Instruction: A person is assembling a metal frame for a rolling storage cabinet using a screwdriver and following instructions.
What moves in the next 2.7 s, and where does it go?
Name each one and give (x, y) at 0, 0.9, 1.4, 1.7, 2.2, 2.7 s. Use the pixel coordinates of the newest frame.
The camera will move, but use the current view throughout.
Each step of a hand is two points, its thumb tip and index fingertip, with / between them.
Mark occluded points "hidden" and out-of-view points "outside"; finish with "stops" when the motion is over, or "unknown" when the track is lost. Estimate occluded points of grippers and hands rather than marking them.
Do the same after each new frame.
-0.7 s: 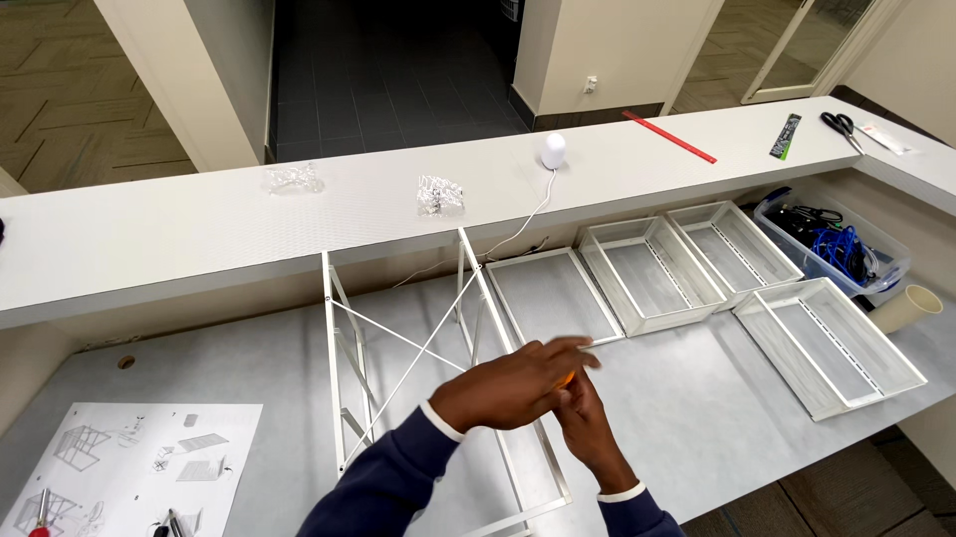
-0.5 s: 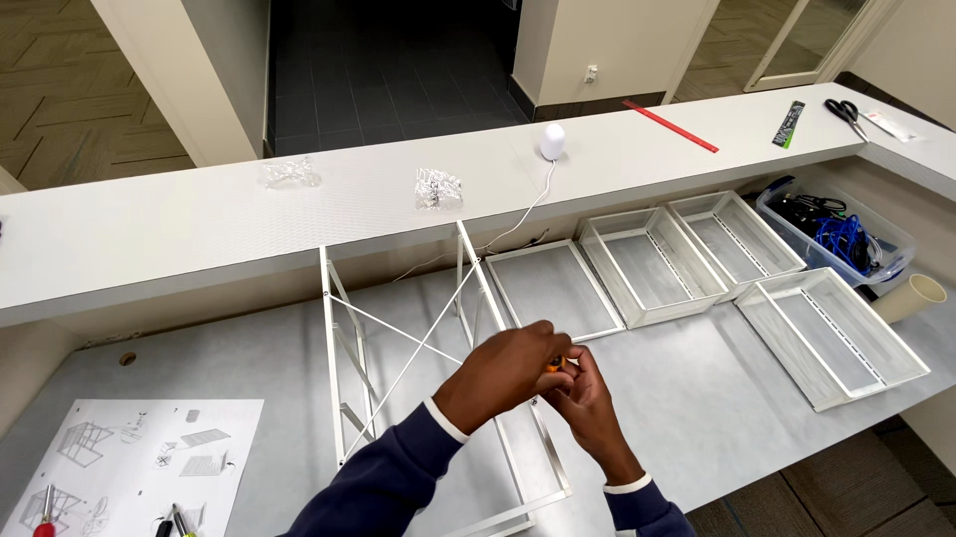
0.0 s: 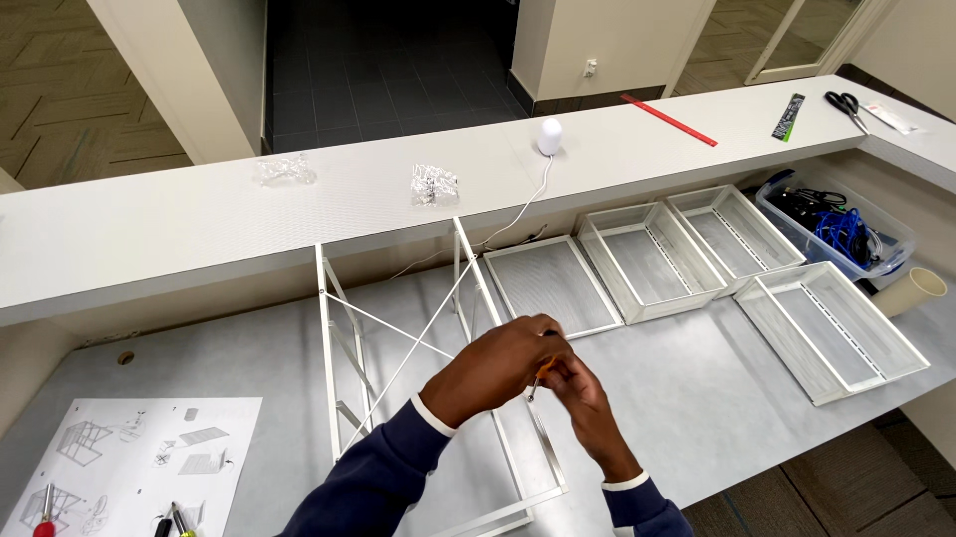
orange-handled screwdriver: (544, 370) (551, 359) (556, 363) (554, 360) (558, 359) (587, 370)
left hand: (536, 368)/(562, 370) (526, 349)/(545, 325) (526, 399)/(536, 389) (528, 400)/(528, 398) stops
right hand: (551, 373)/(537, 348) (550, 371)/(542, 357) (545, 376)/(555, 361) (560, 371)/(540, 351) (569, 363)/(554, 348) (565, 365)/(565, 356)

